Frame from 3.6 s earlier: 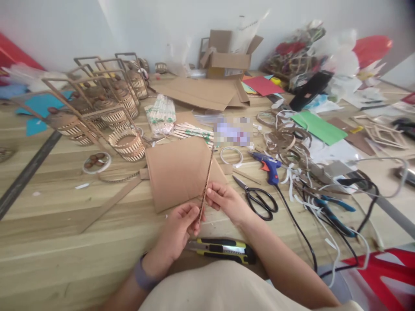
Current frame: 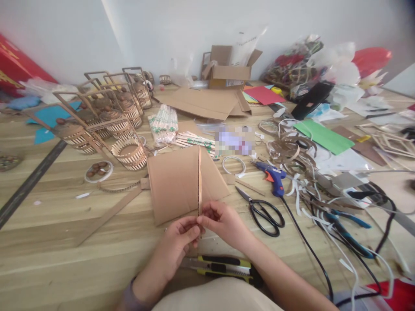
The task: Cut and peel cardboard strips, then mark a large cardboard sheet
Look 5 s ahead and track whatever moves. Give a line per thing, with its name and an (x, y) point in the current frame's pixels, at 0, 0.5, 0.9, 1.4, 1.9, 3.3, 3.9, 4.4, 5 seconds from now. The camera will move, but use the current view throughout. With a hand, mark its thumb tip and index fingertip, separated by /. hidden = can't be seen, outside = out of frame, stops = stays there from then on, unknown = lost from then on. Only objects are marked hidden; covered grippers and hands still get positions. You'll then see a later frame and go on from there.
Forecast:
narrow cardboard strip: (200, 192) (172, 190) (170, 192) (175, 185) (193, 190) (202, 190) (204, 195) (202, 195) (195, 194)
left hand: (204, 227)/(204, 223) (194, 217)/(191, 217) (192, 217)/(188, 218) (194, 218)/(192, 218) (196, 222)/(196, 226) (196, 229)/(198, 230) (192, 228)/(197, 230) (188, 230)/(193, 235) (190, 229)/(194, 235)
right hand: (197, 218)/(200, 218) (201, 225)/(194, 228) (202, 226)/(196, 229) (202, 228)/(198, 234) (204, 225)/(203, 229) (204, 226)/(202, 231) stops

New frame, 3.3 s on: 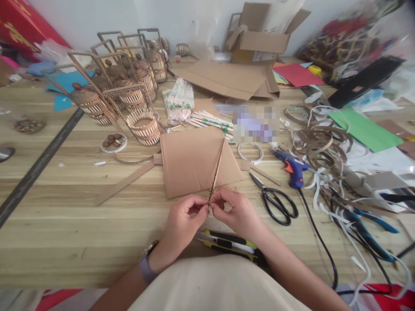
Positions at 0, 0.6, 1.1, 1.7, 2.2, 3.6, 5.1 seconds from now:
narrow cardboard strip: (217, 171) (218, 176) (216, 176) (209, 174) (206, 175) (224, 177) (200, 175)
left hand: (207, 206)/(209, 208) (203, 205)/(208, 208) (199, 206)/(203, 212) (202, 206)/(205, 212) (202, 209)/(206, 213) (201, 207)/(206, 216) (204, 209)/(204, 217)

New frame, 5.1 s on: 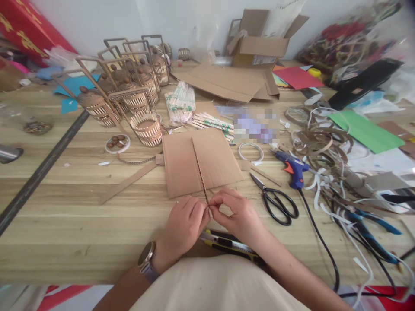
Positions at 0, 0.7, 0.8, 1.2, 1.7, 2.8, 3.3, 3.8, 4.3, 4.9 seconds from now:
narrow cardboard strip: (200, 175) (205, 175) (205, 175) (207, 175) (207, 176) (203, 177) (200, 177) (200, 176) (196, 162) (193, 159)
right hand: (214, 204)/(211, 210) (217, 207)/(216, 213) (217, 207)/(216, 212) (218, 208)/(217, 212) (216, 209)/(215, 213) (215, 213)/(214, 218) (212, 213)/(212, 218) (210, 211)/(211, 218) (210, 204)/(207, 209) (212, 205)/(210, 210)

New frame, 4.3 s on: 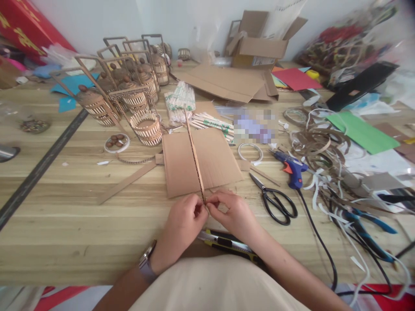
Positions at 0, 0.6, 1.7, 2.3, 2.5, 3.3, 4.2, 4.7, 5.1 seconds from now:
narrow cardboard strip: (196, 162) (193, 159) (208, 161) (208, 162) (209, 162) (207, 171) (196, 174) (204, 174) (208, 170)
right hand: (210, 204)/(207, 209) (212, 204)/(211, 210) (213, 201)/(212, 207) (211, 204)/(211, 210) (212, 202)/(212, 210) (215, 205)/(216, 212) (212, 204)/(210, 206) (214, 204)/(211, 209) (216, 202)/(213, 205)

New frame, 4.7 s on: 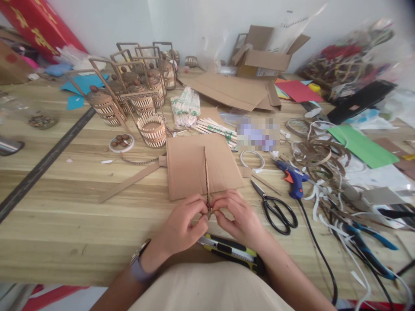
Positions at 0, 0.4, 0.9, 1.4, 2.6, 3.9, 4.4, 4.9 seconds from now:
narrow cardboard strip: (207, 179) (211, 174) (222, 178) (206, 172) (212, 173) (208, 169) (205, 175) (207, 176)
yellow and black utility knife: (228, 251) (228, 251) (228, 251) (225, 239) (249, 232) (225, 223) stops
left hand: (204, 215)/(205, 223) (207, 210)/(208, 213) (200, 203)/(202, 211) (192, 194)/(193, 204) (197, 196)/(198, 206) (202, 208)/(207, 210) (203, 210)/(210, 212) (204, 212)/(211, 212)
right hand: (216, 209)/(213, 213) (218, 207)/(215, 210) (223, 202)/(218, 201) (226, 243)/(224, 234) (247, 224)/(236, 202) (218, 222)/(210, 199) (218, 219)/(209, 200) (220, 223)/(210, 202)

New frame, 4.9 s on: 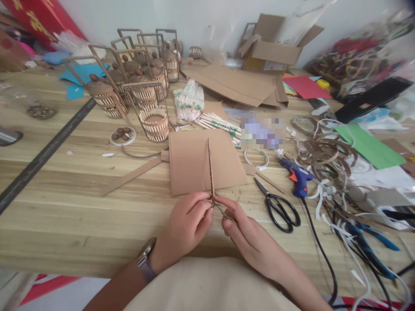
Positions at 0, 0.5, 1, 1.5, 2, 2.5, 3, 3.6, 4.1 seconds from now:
narrow cardboard strip: (211, 172) (208, 173) (206, 172) (224, 182) (225, 188) (226, 191) (232, 197) (232, 197) (224, 194)
yellow and black utility knife: (230, 219) (230, 220) (228, 216) (234, 218) (220, 214) (220, 217) (229, 223) stops
left hand: (208, 209)/(215, 209) (209, 211)/(217, 211) (207, 205)/(211, 214) (193, 189)/(193, 207) (197, 189)/(194, 209) (200, 192)/(196, 211) (199, 194)/(195, 213) (200, 195)/(197, 214) (205, 201)/(204, 218)
right hand: (224, 220)/(213, 198) (225, 220)/(214, 200) (222, 216)/(209, 199) (222, 217)/(212, 193) (213, 215)/(200, 196) (213, 217)/(198, 198) (217, 208)/(201, 199) (220, 220)/(203, 198) (221, 223)/(203, 200)

